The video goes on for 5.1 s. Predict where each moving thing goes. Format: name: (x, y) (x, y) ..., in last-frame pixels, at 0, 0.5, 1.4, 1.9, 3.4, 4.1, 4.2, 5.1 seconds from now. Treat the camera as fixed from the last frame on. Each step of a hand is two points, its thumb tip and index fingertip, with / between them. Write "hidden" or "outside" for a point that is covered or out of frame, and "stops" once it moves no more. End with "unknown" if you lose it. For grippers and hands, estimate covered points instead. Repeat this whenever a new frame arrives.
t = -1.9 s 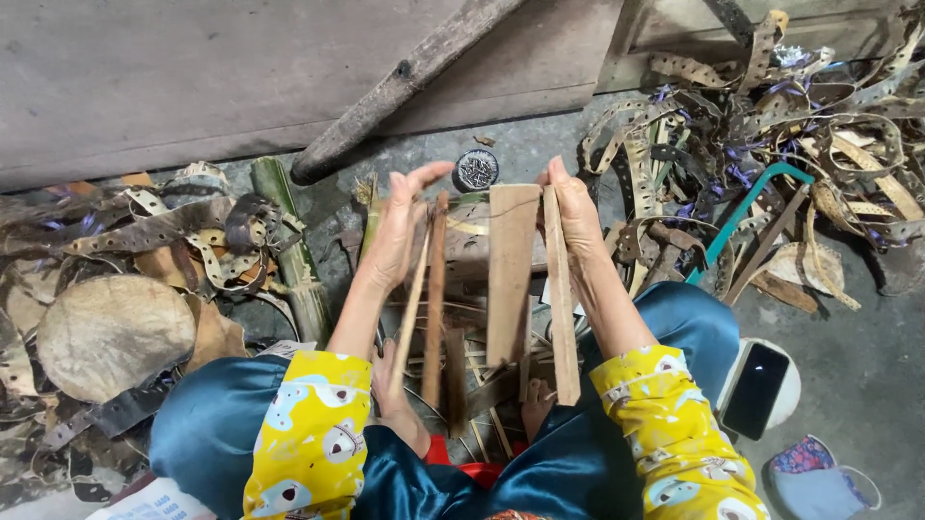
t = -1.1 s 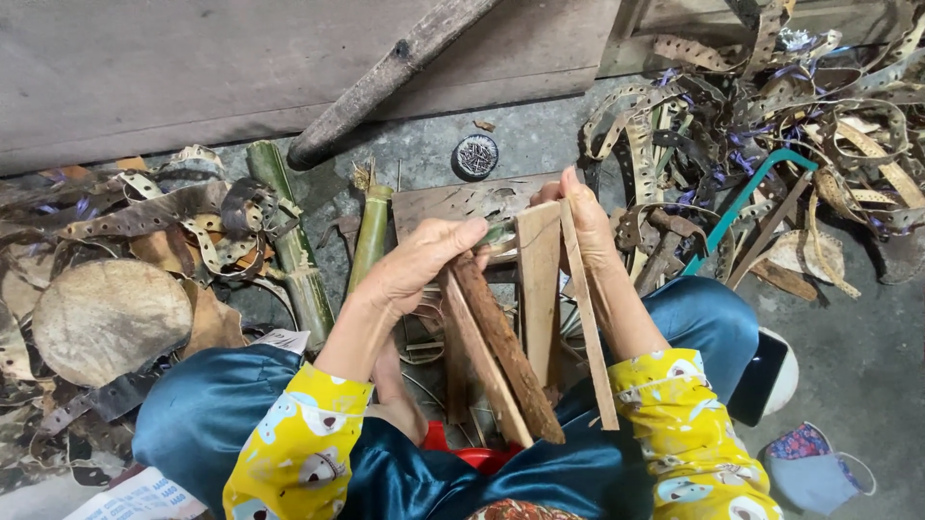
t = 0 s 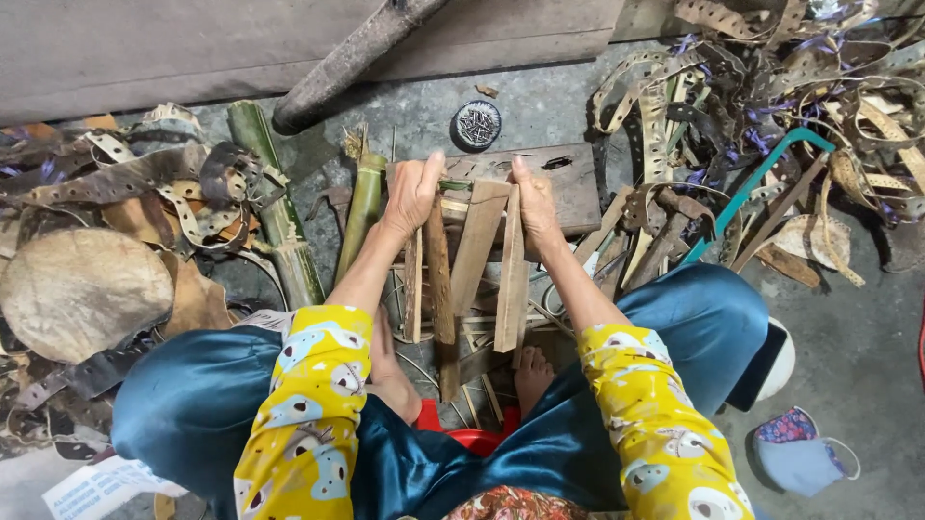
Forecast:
bamboo hoop with wooden slats tied on: (467, 243) (471, 242) (466, 256) (466, 253) (474, 250) (468, 279) (462, 272) (451, 274)
left hand: (443, 157)/(436, 194) (445, 153)/(464, 178) (498, 235)/(484, 214) (507, 243)/(491, 211) (493, 277)/(482, 240) (501, 265)/(492, 238) (497, 250)/(487, 227) (493, 244)/(472, 234)
right hand: (511, 158)/(506, 194) (507, 164)/(508, 202) (510, 175)/(505, 221) (514, 181)/(509, 218) (515, 255)/(518, 245) (515, 245)/(515, 266) (515, 233)/(511, 253) (503, 235)/(494, 241)

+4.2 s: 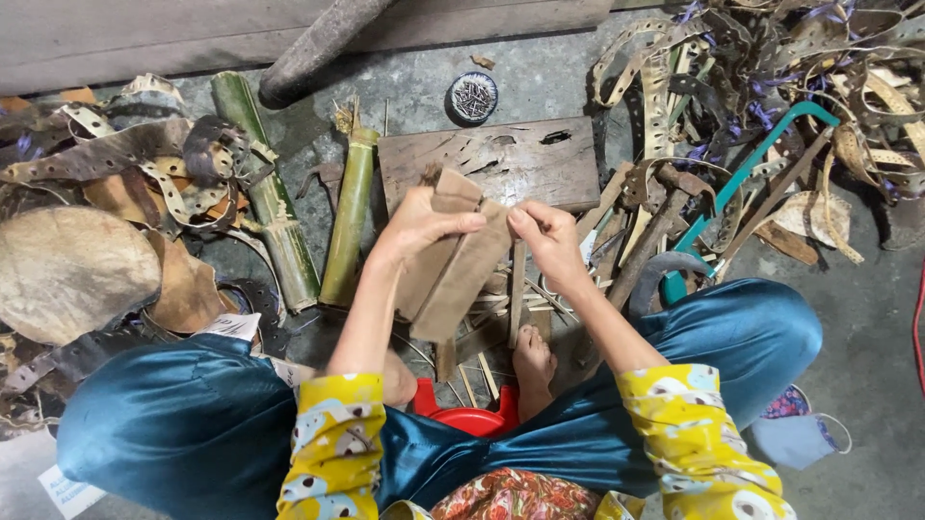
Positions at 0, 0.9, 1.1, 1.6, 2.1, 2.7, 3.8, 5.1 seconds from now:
bamboo hoop with wooden slats tied on: (457, 250) (446, 253) (438, 249) (432, 250) (428, 248) (430, 245) (458, 232) (458, 245)
left hand: (492, 227)/(482, 203) (489, 222)/(467, 212) (473, 218)/(442, 198) (473, 228)/(447, 215) (469, 222)/(441, 208) (464, 224)/(419, 161) (450, 276)/(451, 256) (465, 282)/(464, 260)
right hand: (511, 209)/(507, 230) (499, 213)/(490, 219) (497, 213)/(489, 220) (486, 221)/(481, 232) (485, 220)/(478, 230) (480, 223)/(472, 230) (476, 273)/(470, 248) (485, 267)/(478, 248)

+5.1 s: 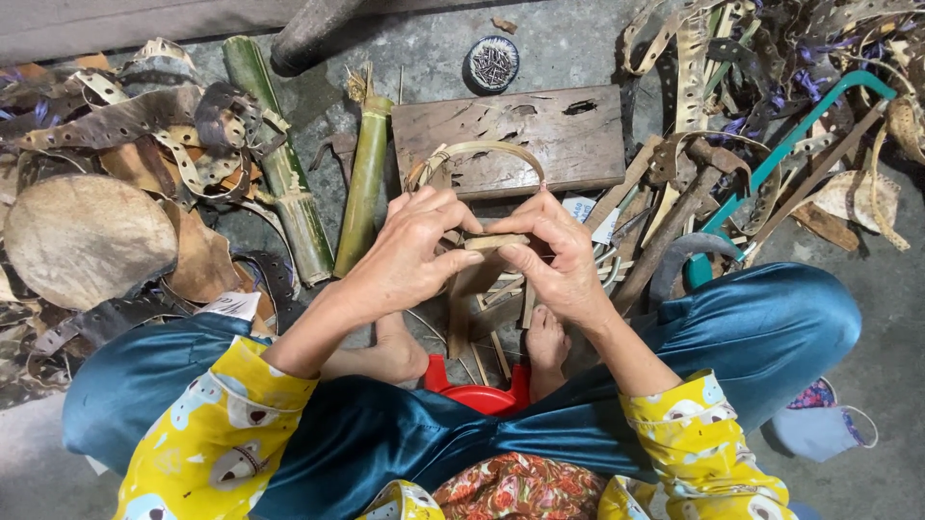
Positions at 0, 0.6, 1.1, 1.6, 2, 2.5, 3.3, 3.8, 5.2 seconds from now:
bamboo hoop with wooden slats tied on: (471, 221) (473, 197) (456, 180) (412, 163) (425, 173) (419, 176) (463, 210) (464, 218) (515, 254)
left hand: (478, 261)/(477, 237) (486, 252)/(477, 237) (474, 239)/(461, 226) (438, 216)/(426, 201) (448, 225)/(436, 212) (437, 221)/(423, 206) (486, 236)/(478, 223) (476, 245)/(475, 250) (493, 250)/(501, 237)
right hand: (499, 246)/(492, 225) (495, 254)/(492, 220) (551, 199)/(535, 181) (538, 194)/(527, 200) (575, 179)/(571, 183) (562, 201)/(555, 203) (474, 264)/(470, 280) (483, 286)/(480, 289) (490, 302)/(471, 276)

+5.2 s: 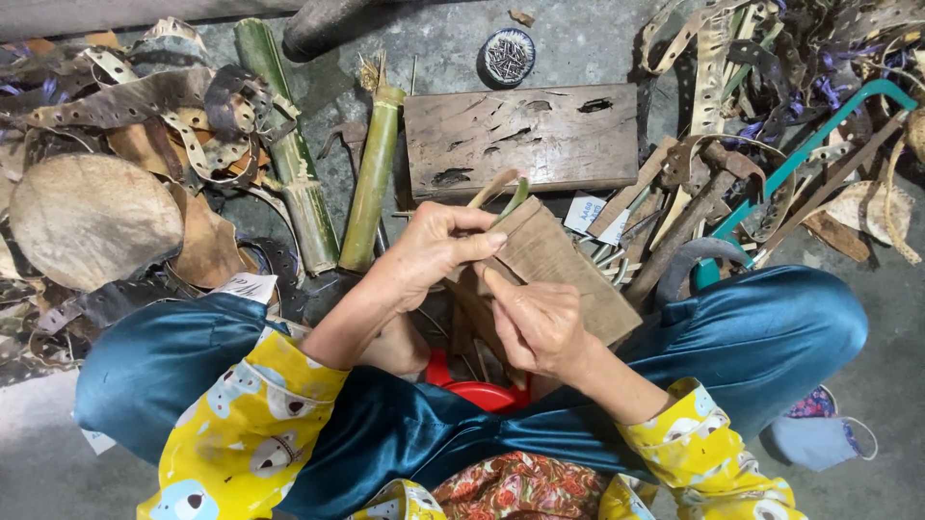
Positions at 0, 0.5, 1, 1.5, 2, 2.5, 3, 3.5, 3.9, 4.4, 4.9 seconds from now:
bamboo hoop with wooden slats tied on: (528, 253) (511, 248) (469, 231) (482, 240) (477, 223) (482, 210) (485, 195) (476, 204) (480, 191) (497, 200) (499, 196)
left hand: (505, 248)/(514, 235) (490, 248)/(508, 246) (529, 296)/(530, 268) (480, 223)/(488, 225) (458, 193)/(467, 195) (437, 180)/(461, 176) (404, 166)/(423, 160) (410, 175)/(422, 173) (414, 171)/(431, 167) (454, 185)/(462, 173) (505, 218)/(512, 204)
right hand: (500, 301)/(482, 273) (493, 311)/(464, 282) (471, 332)/(466, 323) (471, 320)/(450, 307) (475, 307)/(455, 285) (456, 294)/(463, 326) (458, 282)/(458, 279) (451, 286)/(448, 301) (432, 292)/(432, 292) (534, 315)/(543, 298) (508, 301)/(519, 281)

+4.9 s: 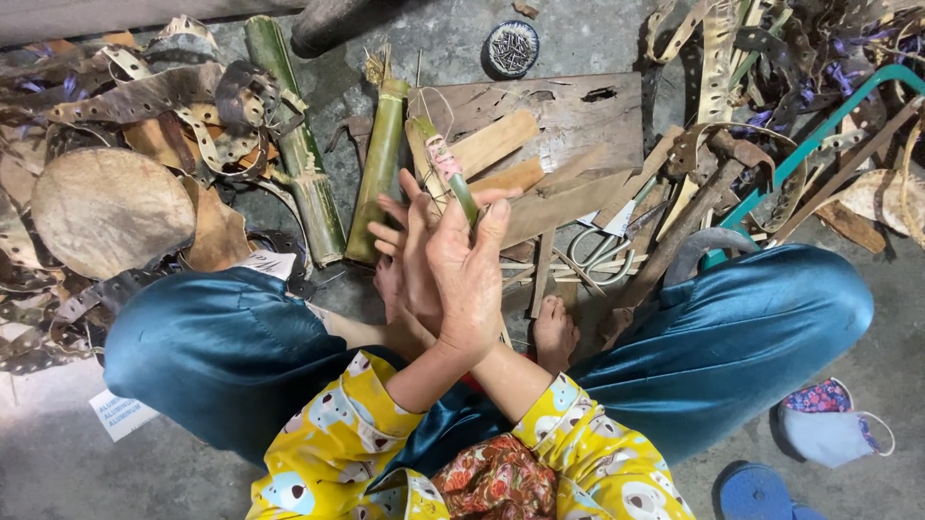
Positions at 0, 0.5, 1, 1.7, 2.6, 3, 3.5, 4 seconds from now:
bamboo hoop with wooden slats tied on: (491, 181) (495, 200) (487, 238) (495, 277) (498, 312) (465, 292) (501, 319) (493, 304)
left hand: (498, 202)/(505, 189) (500, 243)/(505, 229) (497, 289)/(500, 277) (525, 323)/(519, 318) (528, 356)/(512, 352) (490, 338)/(483, 329) (521, 356)/(514, 341) (494, 338)/(489, 341)
right hand: (511, 295)/(523, 275) (439, 234)/(443, 212) (405, 215)/(398, 189) (385, 232)/(388, 198) (481, 313)/(458, 287) (483, 320)/(493, 314) (518, 363)/(550, 357) (541, 348)/(522, 347)

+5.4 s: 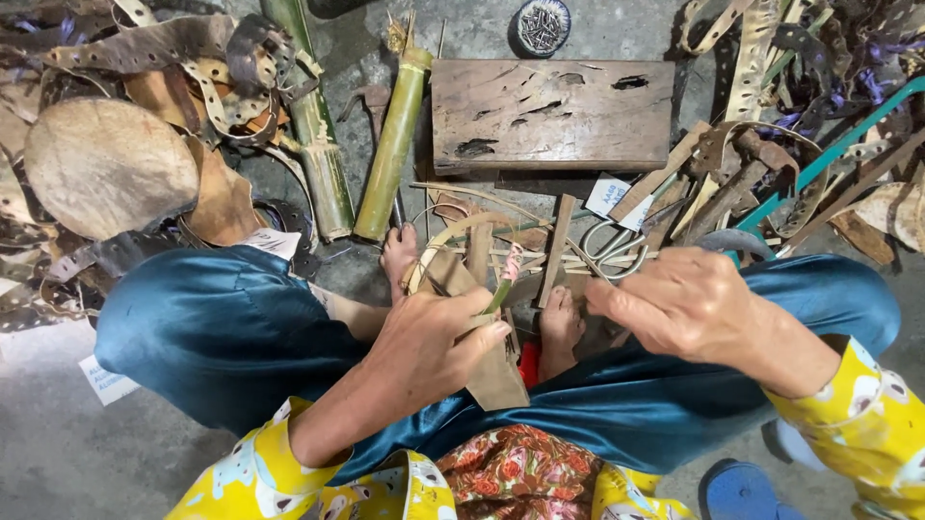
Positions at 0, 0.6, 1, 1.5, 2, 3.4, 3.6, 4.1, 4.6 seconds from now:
bamboo hoop with wooden slats tied on: (470, 296) (472, 262) (475, 223) (490, 227) (517, 208) (526, 181) (526, 161) (534, 168) (536, 143)
left hand: (504, 322)/(472, 336) (500, 264)/(478, 276) (512, 226)/(481, 244) (525, 232)/(502, 256) (563, 166)/(527, 233) (523, 155)/(526, 158) (521, 162)/(523, 152) (526, 127)/(527, 139) (514, 104)/(528, 109)
right hand: (604, 299)/(592, 289) (561, 300)/(571, 250) (487, 293)/(496, 257) (513, 270)/(511, 230) (533, 235)/(526, 179) (576, 138)/(559, 128) (572, 131)/(558, 113) (569, 116)/(560, 115) (574, 106)/(566, 96)

